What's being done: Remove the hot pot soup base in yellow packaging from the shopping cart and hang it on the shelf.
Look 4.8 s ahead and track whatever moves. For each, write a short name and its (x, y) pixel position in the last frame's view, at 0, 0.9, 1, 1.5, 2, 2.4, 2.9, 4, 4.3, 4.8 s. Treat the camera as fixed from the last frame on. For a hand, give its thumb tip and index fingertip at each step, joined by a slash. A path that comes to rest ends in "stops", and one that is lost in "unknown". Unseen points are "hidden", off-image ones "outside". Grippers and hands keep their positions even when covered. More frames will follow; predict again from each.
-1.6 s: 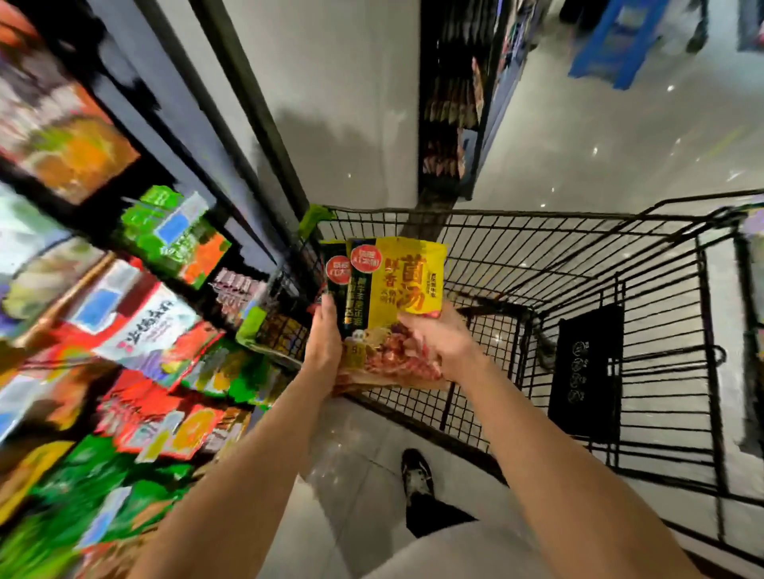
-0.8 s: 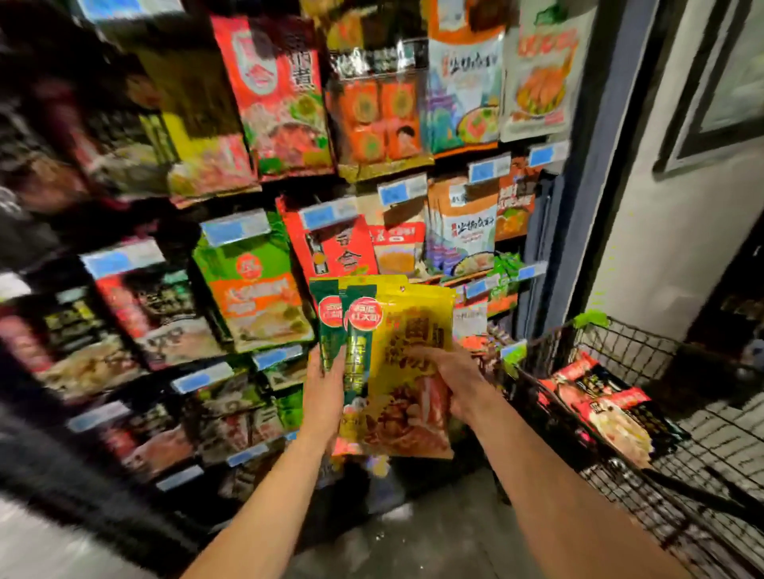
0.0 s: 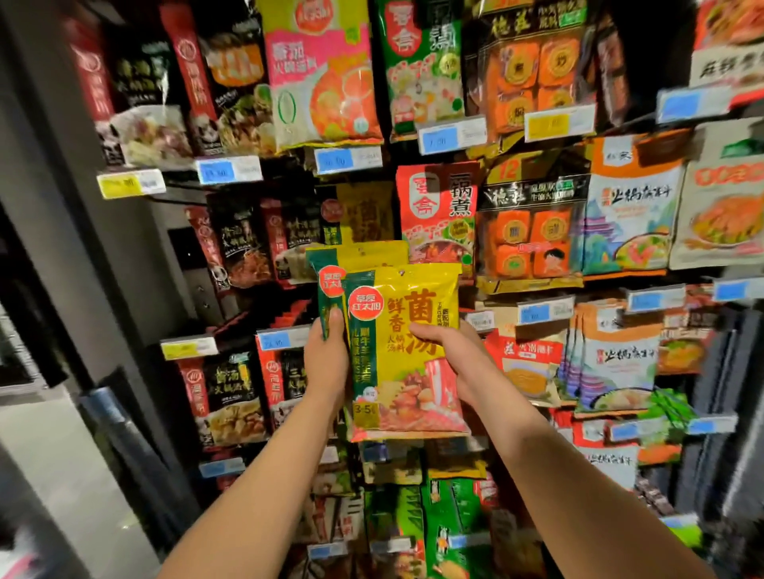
yellow mushroom soup base packet: (405, 352) (391, 278) (394, 274) (391, 267) (389, 271) (388, 268) (390, 269) (389, 267) (386, 267) (388, 257)
yellow mushroom soup base packet: (349, 322) (340, 247) (343, 243) (336, 236) stops
left hand: (337, 307)/(345, 308) (324, 207)/(321, 215) (325, 191)/(319, 204) (328, 184)/(332, 196) (325, 182)/(328, 198) (323, 179)/(323, 190) (330, 184)/(330, 197) (334, 182)/(325, 192) (332, 186)/(327, 198) (337, 226)/(330, 233)
right hand: (404, 327)/(415, 316) (389, 257)/(403, 248) (391, 252)/(410, 245) (397, 247)/(403, 237) (390, 249)/(395, 239) (387, 244)/(393, 236) (387, 244)/(393, 237) (385, 241)/(394, 234) (392, 244)/(399, 238) (390, 235)/(400, 221)

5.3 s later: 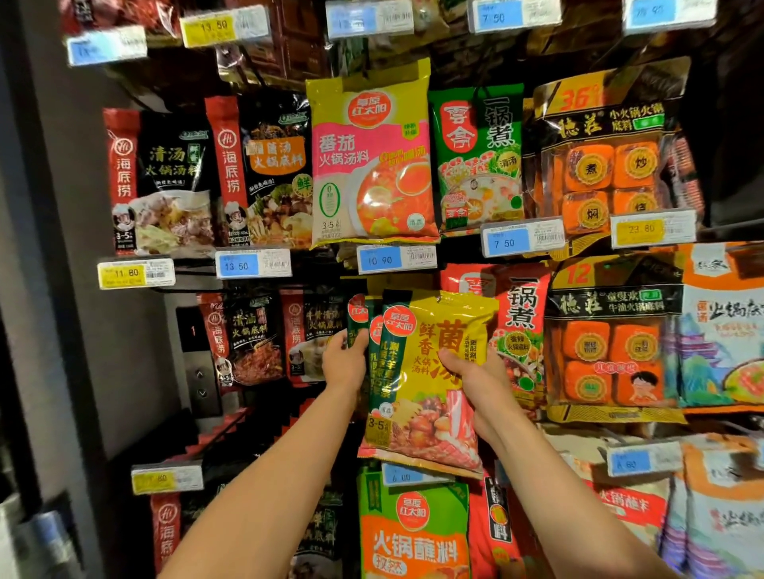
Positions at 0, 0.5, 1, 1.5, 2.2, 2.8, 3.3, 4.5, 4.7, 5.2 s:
yellow mushroom soup base packet: (427, 382) (430, 388) (435, 400) (431, 384) (426, 375) (418, 383) (414, 379) (399, 365) (397, 366) (394, 358)
yellow mushroom soup base packet: (377, 368) (368, 366) (371, 364) (366, 355) (364, 354) (364, 344) hidden hidden hidden hidden
left hand: (367, 328)/(366, 333) (366, 304)/(366, 309) (366, 297)/(357, 296) (375, 281)/(366, 290) (355, 309)/(345, 319) (360, 313)/(342, 318) (386, 301)/(377, 309) (370, 285)/(361, 299) (368, 282)/(349, 297) (377, 348)/(352, 341)
right hand: (437, 353)/(444, 338) (435, 361)/(442, 341) (440, 372)/(444, 351) (433, 354)/(439, 336) (440, 338)/(458, 315) (434, 333)/(442, 325) (426, 331)/(429, 323) (423, 320)/(418, 319) (422, 323)/(417, 319) (427, 351)/(441, 341)

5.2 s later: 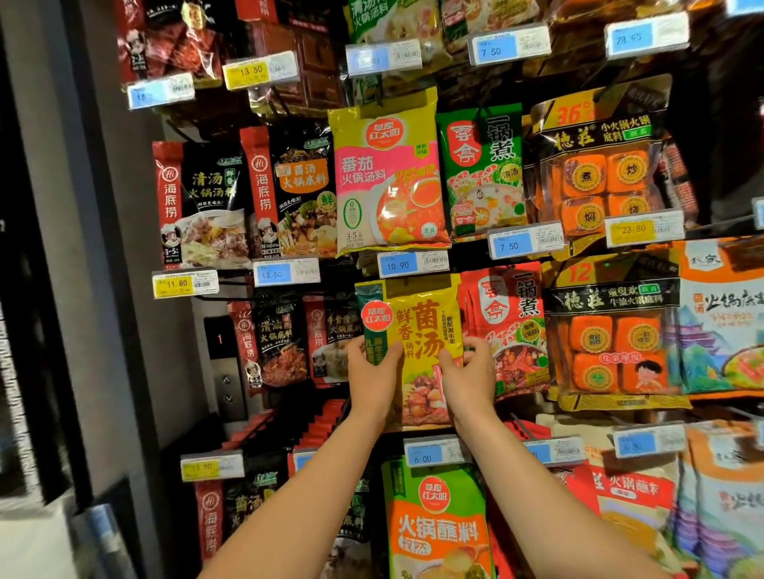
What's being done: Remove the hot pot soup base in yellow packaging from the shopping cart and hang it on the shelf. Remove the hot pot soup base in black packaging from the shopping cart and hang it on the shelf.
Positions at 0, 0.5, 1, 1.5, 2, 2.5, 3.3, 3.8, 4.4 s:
left hand: (397, 345)/(374, 340) (394, 342)/(371, 336) (391, 348)/(370, 340) (395, 375)/(374, 346) (473, 528)/(490, 525) outside outside outside outside
right hand: (442, 346)/(455, 337) (437, 353)/(454, 332) (444, 355)/(456, 331) (432, 363)/(458, 333) (545, 530)/(535, 513) outside outside outside outside

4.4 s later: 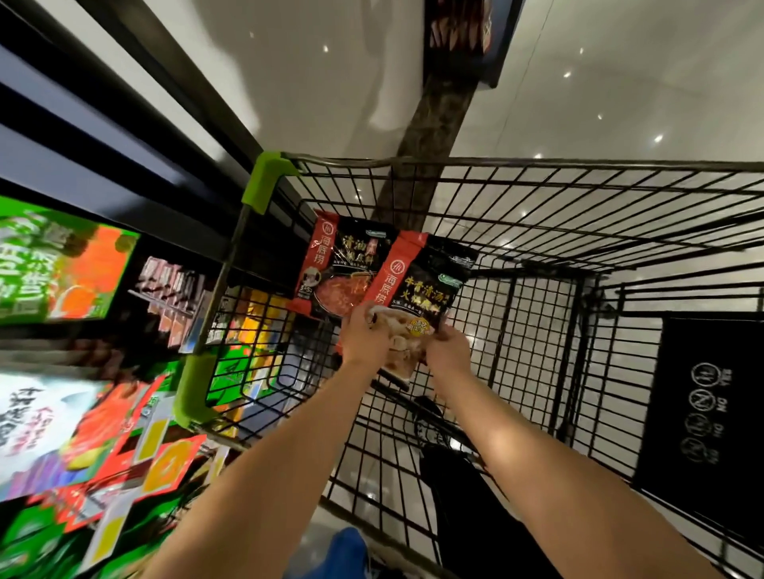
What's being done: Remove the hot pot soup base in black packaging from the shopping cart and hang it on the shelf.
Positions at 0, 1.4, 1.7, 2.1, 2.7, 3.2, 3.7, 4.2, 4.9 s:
black and red soup base packet: (408, 306) (370, 304) (353, 309) (344, 323) hidden hidden (310, 296) (241, 393) outside
black and red soup base packet: hidden (438, 303) (435, 327) (392, 341) (379, 304) (391, 299) (354, 312) hidden hidden
black and red soup base packet: hidden hidden hidden (446, 290) (446, 290) (444, 292) (444, 325) (285, 546) hidden
left hand: (387, 324)/(379, 303) (340, 312)/(336, 308) (322, 324)/(315, 316) (349, 328)/(342, 325) (363, 304)/(343, 295) (378, 300)/(360, 291) (334, 316)/(313, 313) (197, 422)/(244, 408) unknown
right hand: (424, 335)/(424, 324) (451, 320)/(457, 305) (472, 337)/(478, 322) (425, 347)/(445, 319) (434, 312)/(435, 305) (430, 320)/(435, 313) (480, 329)/(472, 320) (285, 514)/(368, 373) unknown

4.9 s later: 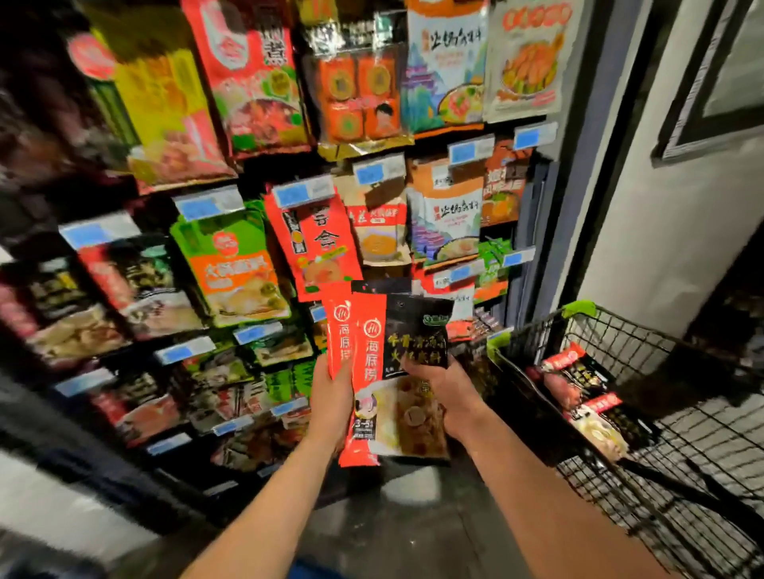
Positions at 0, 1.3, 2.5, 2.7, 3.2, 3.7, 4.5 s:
black and red soup base packet: (344, 358) outside outside outside outside outside (9, 117)
black and red soup base packet: (398, 380) (58, 283) (25, 157) (24, 152) (31, 148) (35, 143) (43, 155)
left hand: (349, 355)/(355, 351) outside/(13, 252) outside outside outside outside outside/(7, 115)
right hand: (397, 363)/(412, 352) (37, 234)/(89, 231) (7, 119)/(29, 108) (2, 112)/(31, 104) (15, 106)/(36, 100) (33, 105)/(45, 96) (56, 119)/(53, 106)

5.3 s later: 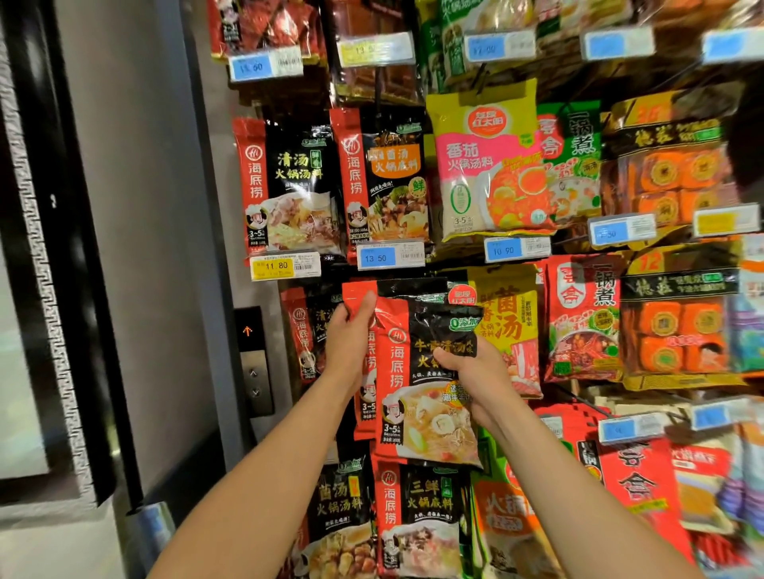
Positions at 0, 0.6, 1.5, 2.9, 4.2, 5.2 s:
black and red soup base packet: (372, 358) (370, 348) (369, 336) hidden hidden hidden
black and red soup base packet: (429, 382) (427, 368) (418, 368) (400, 344) (396, 335) (393, 340)
left hand: (373, 296)/(374, 304) (375, 283)/(375, 298) (368, 321)/(374, 332) (363, 279)/(365, 298) (381, 337)/(373, 342) (555, 533)/(586, 541)
right hand: (435, 354)/(437, 338) (434, 337)/(437, 323) (423, 333)/(434, 327) (427, 317)/(431, 308) (433, 341)/(436, 332) outside

